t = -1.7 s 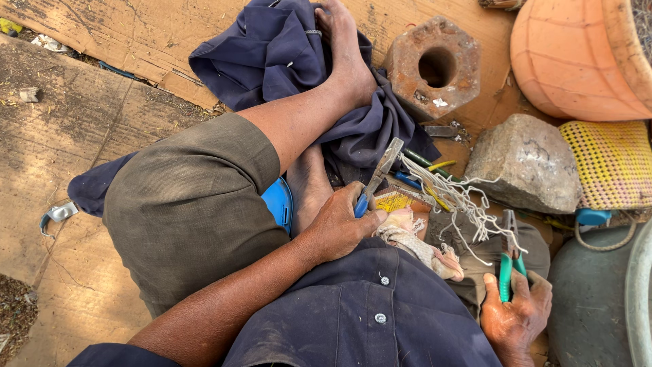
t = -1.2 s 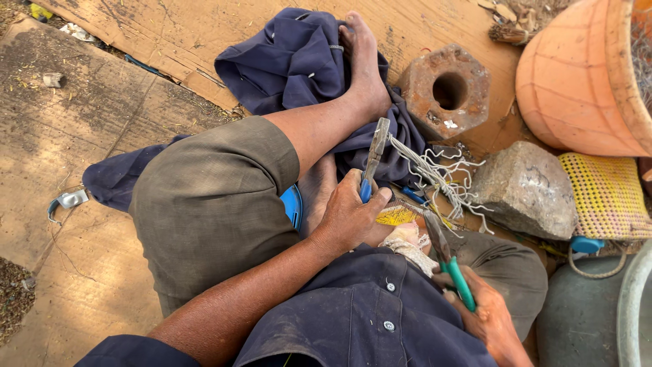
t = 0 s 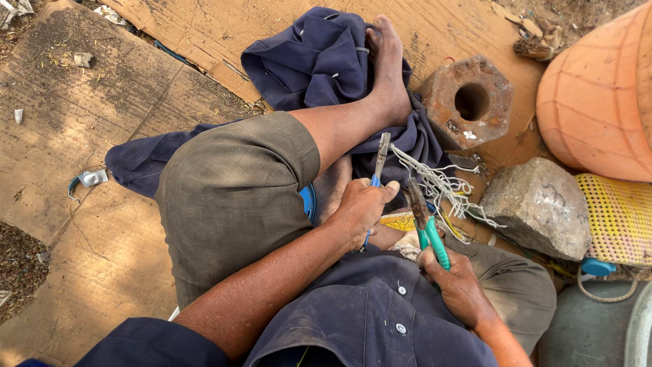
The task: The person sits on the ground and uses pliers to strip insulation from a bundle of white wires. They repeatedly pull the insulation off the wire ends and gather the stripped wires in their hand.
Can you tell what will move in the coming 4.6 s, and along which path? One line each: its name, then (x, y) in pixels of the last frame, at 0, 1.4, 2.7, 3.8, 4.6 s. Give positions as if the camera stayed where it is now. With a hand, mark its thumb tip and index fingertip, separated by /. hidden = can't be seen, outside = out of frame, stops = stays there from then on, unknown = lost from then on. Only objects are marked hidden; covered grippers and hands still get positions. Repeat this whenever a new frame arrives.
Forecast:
bundle of white wires: (434, 181) (445, 194) (466, 222) (444, 212) (431, 192)
blue-handled pliers: (376, 178) (383, 182) (393, 227) stops
green-handled pliers: (426, 226) (442, 241) (472, 288) (470, 287) (469, 276)
left hand: (396, 182)/(386, 195) (392, 203)/(378, 200) (461, 215)/(478, 219) (455, 209)/(448, 200) (435, 190)/(418, 187)
right hand: (424, 253)/(423, 272) (456, 268)/(437, 279) (514, 319)/(483, 340) (513, 317)/(482, 338) (496, 307)/(475, 327)

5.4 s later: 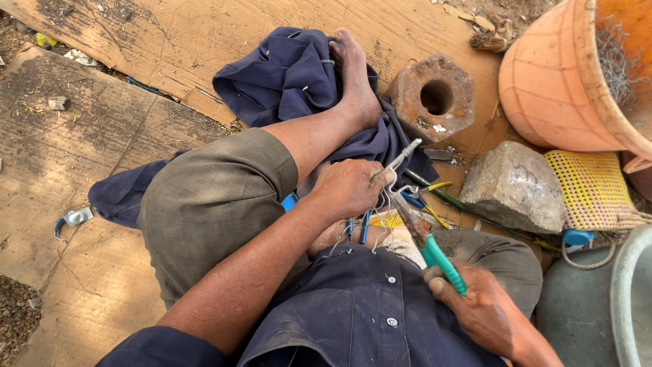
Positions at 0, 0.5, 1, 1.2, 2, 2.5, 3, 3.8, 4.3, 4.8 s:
bundle of white wires: (387, 183) (386, 186) (386, 184) (386, 181) (378, 181) (381, 179) (383, 172) (375, 159) (353, 166) (364, 177)
green-handled pliers: (430, 249) (432, 244) (429, 230) (429, 222) (434, 221) (442, 208) (447, 202) (442, 221) (409, 233) hidden
left hand: (389, 181)/(379, 188) (394, 173)/(407, 184) (392, 172)/(400, 183) (394, 168)/(401, 178) (389, 154)/(378, 167) (392, 154)/(387, 165) (397, 144)/(388, 162) (376, 127)/(381, 145) (356, 126)/(354, 137) (376, 149)/(368, 167)
right hand: (430, 283)/(432, 287) (431, 281)/(427, 260) (427, 263)/(428, 236) (429, 255)/(429, 224) (439, 262)/(445, 232) (487, 254)/(464, 221) (494, 251)/(469, 214) (443, 260)/(451, 239) (416, 256)/(420, 240) (446, 208)/(402, 204)

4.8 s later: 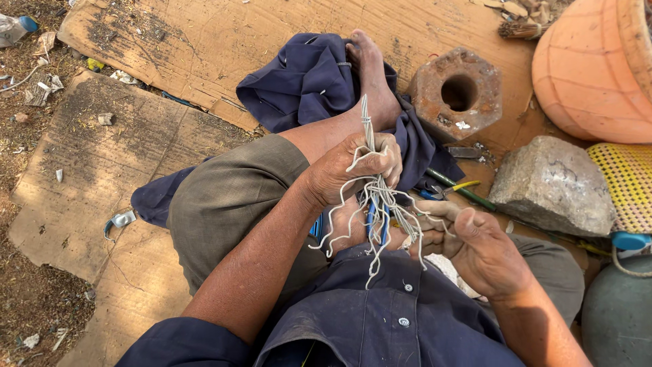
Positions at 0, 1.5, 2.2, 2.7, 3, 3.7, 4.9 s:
bundle of white wires: (376, 183) (393, 183) (388, 155) (391, 168) (391, 169) (414, 176) (432, 207)
yellow-handled wire cutters: (453, 192) (453, 192) (453, 192) (453, 192) (456, 191) (492, 232) (504, 238)
left hand: (386, 155)/(381, 172) (381, 129)/(402, 168) (373, 132)/(395, 144) (382, 141)/(407, 156) (379, 142)/(405, 157) (410, 173)/(428, 163) (428, 216)/(446, 204)
right hand: (465, 214)/(421, 209) (452, 202)/(428, 198) (471, 195)/(470, 192) (455, 224)/(449, 199) (456, 219)/(458, 204) (513, 255)/(474, 247) (472, 259)/(489, 231)

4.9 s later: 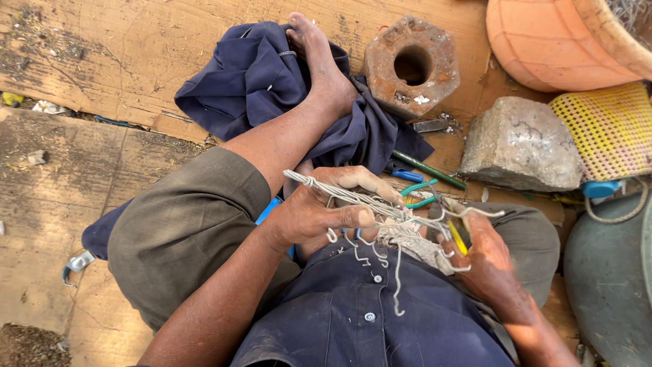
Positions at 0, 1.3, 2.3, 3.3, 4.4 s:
bundle of white wires: (379, 207) (376, 192) (377, 191) (376, 187) (365, 183)
yellow-handled wire cutters: (451, 230) (446, 257) (433, 249) (429, 245) (401, 230)
left hand: (374, 219)/(394, 200) (352, 164)/(384, 172) (358, 167)/(382, 184) (356, 164)/(379, 182) (332, 145)/(360, 172)
right hand: (444, 239)/(456, 207) (432, 266)/(445, 235) (420, 265)/(421, 245) (421, 265)/(424, 243) (432, 211)/(430, 201)

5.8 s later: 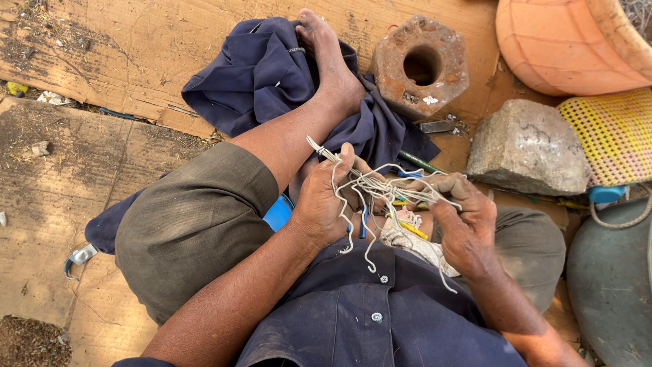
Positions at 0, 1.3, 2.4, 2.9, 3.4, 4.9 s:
bundle of white wires: (375, 188) (339, 156) (340, 163) (340, 167) (341, 159) (370, 170)
yellow-handled wire cutters: (405, 218) (405, 218) (403, 212) (426, 191) (401, 220) (402, 232)
white and pink rag: (420, 243) (420, 243) (420, 243) (413, 233) (416, 221) (416, 221)
left hand: (342, 143)/(365, 171) (310, 122)/(340, 149) (310, 125)/(337, 147) (310, 129)/(338, 152) (317, 133)/(341, 150) (367, 170)/(376, 161)
right hand: (435, 198)/(420, 191) (412, 210)/(405, 198) (416, 220)/(411, 212) (429, 186)/(425, 178) (439, 219)/(424, 206) (439, 268)/(420, 256)

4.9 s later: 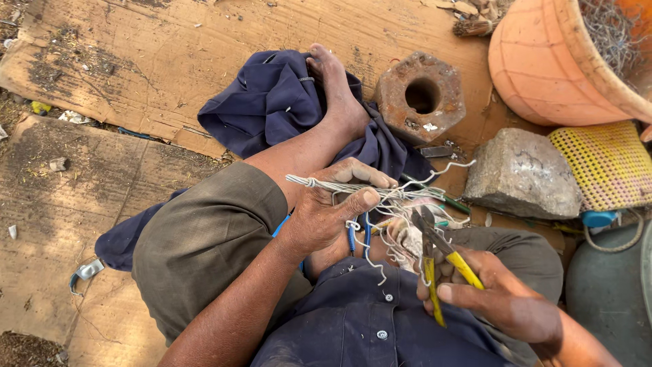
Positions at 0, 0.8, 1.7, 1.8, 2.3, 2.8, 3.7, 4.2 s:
bundle of white wires: (379, 195) (394, 212) (399, 220) (400, 221) (379, 194) (379, 181) (381, 194) (393, 205)
yellow-handled wire cutters: (440, 255) (440, 262) (440, 272) (440, 273) (454, 259) (456, 264) (441, 265) (444, 266)
left hand: (377, 195)/(385, 187) (393, 216)/(399, 206) (401, 225)/(408, 217) (401, 226)/(409, 218) (375, 188)/(387, 187) (353, 164)/(382, 169) (372, 182)/(387, 179) (393, 210)/(401, 197)
right hand: (443, 291)/(424, 279) (444, 287)/(418, 285) (431, 304)/(419, 290) (429, 307)/(418, 292) (446, 289)/(428, 280) (446, 301)/(429, 283) (429, 298)/(420, 284) (430, 289)/(427, 293)

